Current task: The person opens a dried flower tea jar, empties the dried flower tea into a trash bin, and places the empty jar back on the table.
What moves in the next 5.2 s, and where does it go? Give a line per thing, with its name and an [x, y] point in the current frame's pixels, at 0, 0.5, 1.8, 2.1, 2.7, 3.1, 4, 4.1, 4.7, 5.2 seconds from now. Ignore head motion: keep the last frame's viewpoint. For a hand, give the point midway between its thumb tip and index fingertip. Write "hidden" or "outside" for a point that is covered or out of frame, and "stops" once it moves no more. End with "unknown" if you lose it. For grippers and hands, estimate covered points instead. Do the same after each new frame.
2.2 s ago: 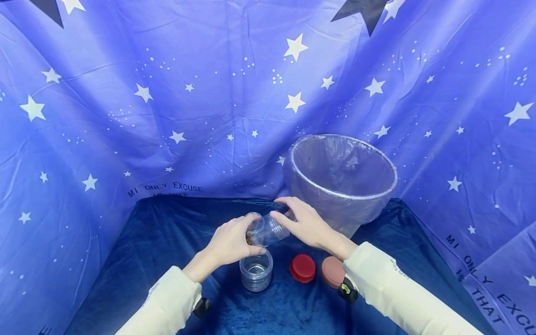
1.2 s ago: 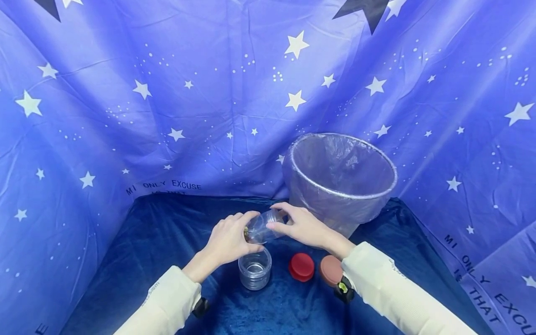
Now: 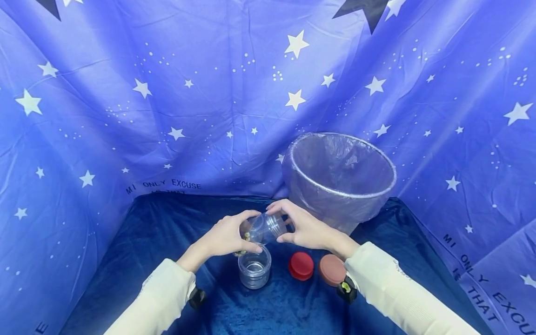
right hand: [280, 228] [275, 216] [277, 215] [277, 216] [276, 219] [285, 208] [278, 217] [277, 217] [277, 220] [281, 211]

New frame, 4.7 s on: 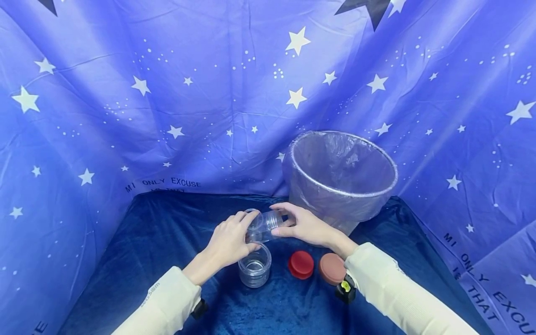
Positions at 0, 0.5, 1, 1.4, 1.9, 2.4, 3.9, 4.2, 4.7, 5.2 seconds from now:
left hand: [266, 231] [267, 228] [268, 231] [265, 230] [262, 230] [262, 230] [256, 221] stops
right hand: [278, 220] [282, 210] [281, 216] [277, 216] [277, 219] [278, 222] [286, 216] [287, 220] [288, 227] [285, 231]

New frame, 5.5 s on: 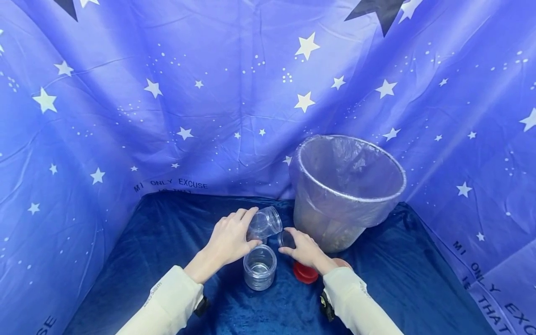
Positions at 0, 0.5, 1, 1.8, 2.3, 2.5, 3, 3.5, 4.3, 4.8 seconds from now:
right hand: [289, 239] [289, 244] [287, 246] [285, 250] [284, 251] [285, 251] [286, 251] [286, 253] [287, 247] [292, 247]

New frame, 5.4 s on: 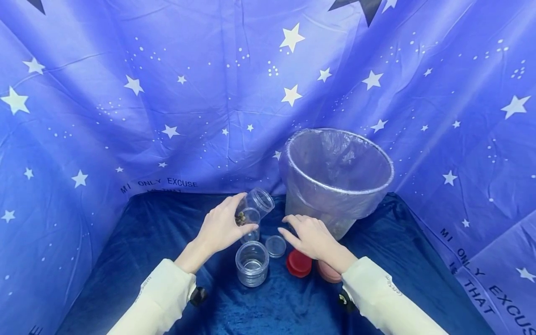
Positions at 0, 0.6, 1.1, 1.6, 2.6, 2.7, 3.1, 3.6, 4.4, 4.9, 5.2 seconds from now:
clear plastic jar of dried flower tea: [253, 208] [250, 200] [250, 197] [253, 188] [263, 164] [264, 164] [268, 157] [274, 156] [282, 153] [286, 155] [288, 157]
left hand: [258, 210] [256, 203] [256, 199] [259, 190] [268, 166] [268, 164] [273, 159] [280, 156] [283, 156] [291, 155] [291, 155]
right hand: [289, 227] [290, 207] [295, 186] [309, 164] [350, 147] [356, 145] [372, 144] [389, 152] [396, 170] stops

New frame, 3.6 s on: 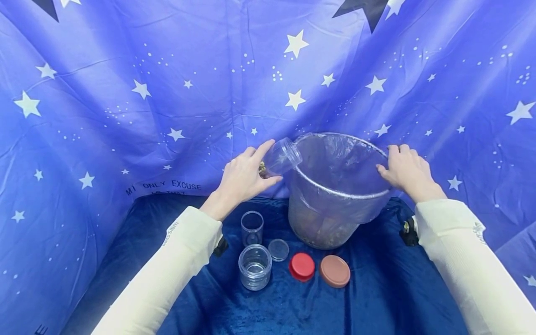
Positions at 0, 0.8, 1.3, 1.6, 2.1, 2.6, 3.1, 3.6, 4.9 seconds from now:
clear plastic jar of dried flower tea: [278, 159] [285, 157] [290, 158] [291, 160] [293, 158] [295, 158] [296, 158] stops
left hand: [284, 160] [287, 160] [294, 159] [295, 159] [293, 156] [292, 156] [289, 154] [295, 154] [293, 156]
right hand: [393, 156] [400, 174] stops

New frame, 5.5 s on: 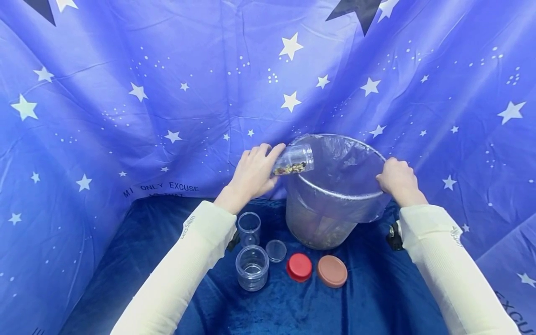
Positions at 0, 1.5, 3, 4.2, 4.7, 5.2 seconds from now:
left hand: [286, 160] [300, 157] [294, 157] [294, 159] [289, 151] [297, 147]

